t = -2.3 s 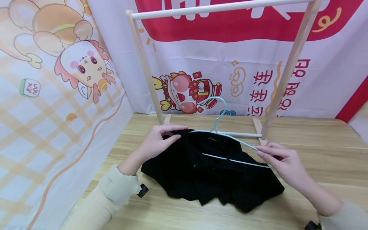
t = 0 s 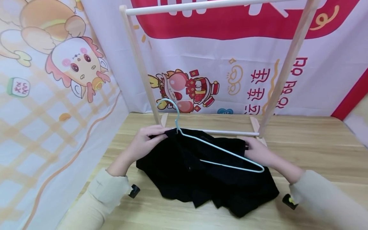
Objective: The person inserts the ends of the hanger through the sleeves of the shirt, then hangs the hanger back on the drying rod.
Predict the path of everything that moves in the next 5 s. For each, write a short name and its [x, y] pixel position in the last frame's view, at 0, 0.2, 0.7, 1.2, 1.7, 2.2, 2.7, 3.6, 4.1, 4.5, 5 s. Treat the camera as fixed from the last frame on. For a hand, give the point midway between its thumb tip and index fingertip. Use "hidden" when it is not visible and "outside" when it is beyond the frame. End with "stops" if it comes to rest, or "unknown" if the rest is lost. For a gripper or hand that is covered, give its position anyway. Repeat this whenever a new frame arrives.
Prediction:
black collared shirt: [206, 169] [207, 167] [210, 164] [220, 158] [210, 164] [209, 166] [208, 164] [209, 161] [211, 159] [207, 160] [211, 156]
light blue wire hanger: [183, 139] [180, 134] [175, 124] [179, 123] [188, 132] [188, 136] [185, 130] [186, 130] [188, 128] [183, 121] [175, 116]
left hand: [166, 133] [163, 129] [157, 121] [162, 123] [170, 130] [171, 133] [167, 127] [167, 129] [169, 127] [167, 124] [160, 121]
right hand: [234, 146] [242, 138] [264, 149] [290, 126] [261, 140] [235, 138] [236, 142] [250, 133] [255, 117] [236, 134] [208, 159]

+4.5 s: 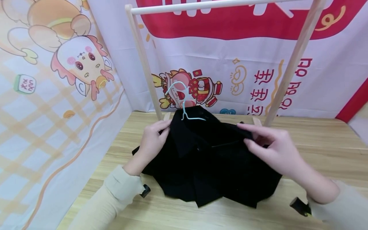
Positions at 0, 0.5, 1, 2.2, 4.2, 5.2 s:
black collared shirt: [209, 160] [213, 156] [211, 159] [226, 150] [221, 159] [226, 146]
light blue wire hanger: [186, 120] [177, 115] [186, 122] [224, 104] [201, 119] [213, 94]
left hand: [169, 123] [163, 120] [168, 124] [163, 125] [168, 129] [161, 111]
right hand: [239, 134] [210, 159] [237, 124] [269, 113] [256, 130] [267, 110]

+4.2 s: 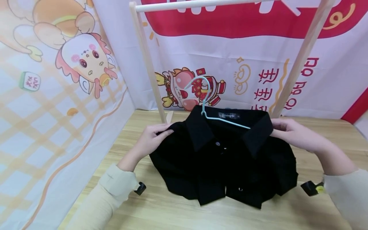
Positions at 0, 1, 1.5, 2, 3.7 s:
black collared shirt: [224, 158] [229, 146] [241, 134] [264, 120] [249, 119]
light blue wire hanger: [205, 118] [217, 93] [234, 72] [260, 49] [243, 52]
left hand: [171, 128] [164, 110] [160, 90] [145, 79] [151, 82]
right hand: [259, 130] [272, 110] [292, 92] [324, 69] [286, 71]

